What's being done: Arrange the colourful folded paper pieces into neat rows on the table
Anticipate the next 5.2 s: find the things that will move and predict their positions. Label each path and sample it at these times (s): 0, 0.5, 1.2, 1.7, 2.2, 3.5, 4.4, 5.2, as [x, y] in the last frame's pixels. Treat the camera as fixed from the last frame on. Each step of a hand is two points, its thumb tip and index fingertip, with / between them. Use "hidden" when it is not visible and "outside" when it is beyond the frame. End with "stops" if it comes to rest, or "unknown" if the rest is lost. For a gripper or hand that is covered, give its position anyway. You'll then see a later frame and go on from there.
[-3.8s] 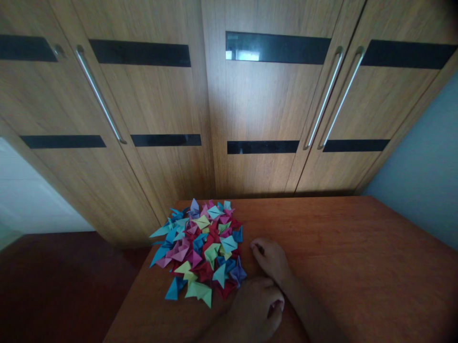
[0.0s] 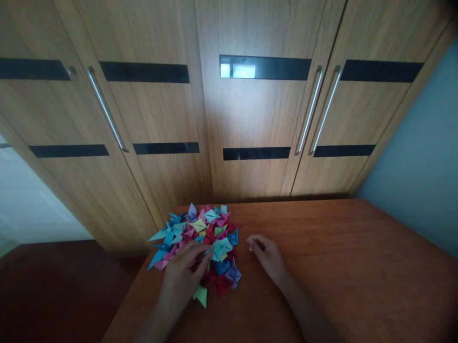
light blue folded paper piece: [220, 250] [249, 239] [252, 209] hidden hidden [248, 207] stops
light blue folded paper piece: [225, 246] [225, 246] [225, 246] [225, 246] [225, 246] [225, 246] [232, 247] [235, 249]
left hand: [210, 254]/[213, 250] [242, 243]/[247, 241] [251, 211]/[250, 211] unknown
right hand: [251, 241]/[247, 243] [256, 235]/[252, 236] [263, 238]/[257, 236] [262, 238]/[256, 237] [262, 239]/[256, 237] [259, 243]/[252, 242] [249, 244]/[244, 243] [239, 247]/[240, 241]

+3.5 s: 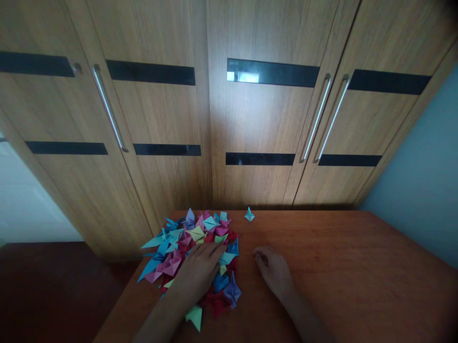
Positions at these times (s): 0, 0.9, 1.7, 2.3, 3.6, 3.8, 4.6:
light blue folded paper piece: [227, 258] [232, 260] [235, 262] [238, 262] [265, 216] [265, 215] [261, 214]
left hand: [213, 263]/[227, 248] [219, 261]/[226, 259] [225, 263]/[233, 256] [229, 262]/[233, 260] [265, 216]/[264, 214] [266, 218]/[265, 211] [245, 216]/[244, 214]
right hand: [261, 256]/[253, 254] [251, 257]/[244, 256] [239, 259]/[240, 252] [246, 262]/[245, 258] [267, 247]/[260, 246] stops

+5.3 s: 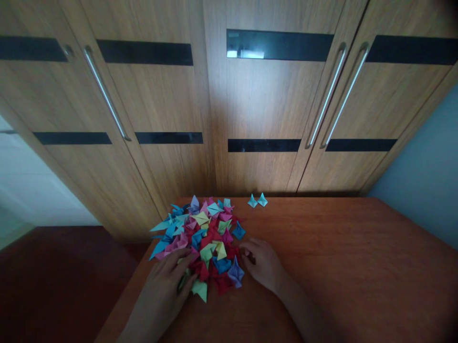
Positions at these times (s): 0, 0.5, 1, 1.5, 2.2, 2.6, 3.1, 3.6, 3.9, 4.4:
light green folded paper piece: [207, 252] [209, 251] [208, 253] [227, 234] [238, 244] [242, 244] [254, 244] [275, 199] [278, 198] hidden
left hand: [193, 274]/[198, 257] [207, 256]/[215, 245] [211, 242]/[217, 245] [221, 226]/[224, 224] [229, 242]/[232, 238] [231, 244]/[235, 239] [246, 247]/[250, 247] [273, 202]/[274, 204] [276, 198]/[275, 201] unknown
right hand: [247, 257]/[240, 253] [248, 257]/[238, 252] [248, 255]/[240, 254] [245, 247]/[241, 237] [250, 238]/[244, 240] [254, 235]/[249, 234] [261, 231]/[257, 227] [264, 236]/[256, 231] stops

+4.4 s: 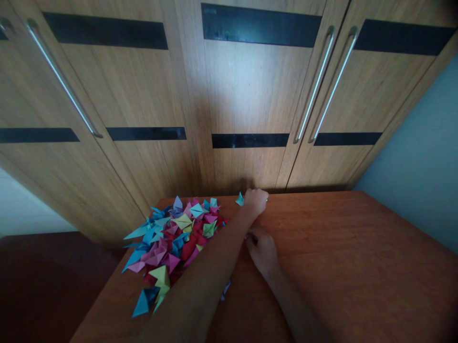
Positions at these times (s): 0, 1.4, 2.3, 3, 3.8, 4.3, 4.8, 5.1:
bright blue folded paper piece: [144, 302] [134, 307] [161, 313] [155, 312] [227, 255] [237, 248] [254, 231] [271, 200]
right hand: [251, 238]/[243, 235] [225, 313]/[217, 254] [223, 282]/[217, 249] [223, 271]/[220, 247] [236, 251]/[235, 251] [250, 236]/[244, 235] [262, 224]/[256, 225] [253, 236]/[246, 235]

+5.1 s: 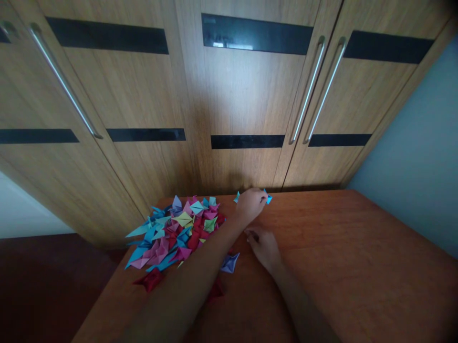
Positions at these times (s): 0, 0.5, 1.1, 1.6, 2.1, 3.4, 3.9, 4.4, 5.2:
light green folded paper piece: [193, 304] [193, 304] [193, 304] [193, 304] [193, 299] [235, 228] [240, 223] [284, 200] [279, 197]
left hand: [266, 198]/[268, 200] [272, 197]/[273, 199] [275, 197]/[275, 198] [234, 223]/[237, 220] [185, 320]/[192, 294] [231, 222]/[235, 232] [234, 235]/[235, 242] [231, 248]/[235, 254] [230, 246]/[236, 251]
right hand: [251, 233]/[245, 232] [252, 236]/[247, 237] [253, 236]/[248, 238] [248, 234]/[243, 236] [227, 264]/[229, 264] [244, 235]/[239, 228] [251, 230]/[247, 229] [289, 205]/[290, 207] [282, 203]/[284, 204]

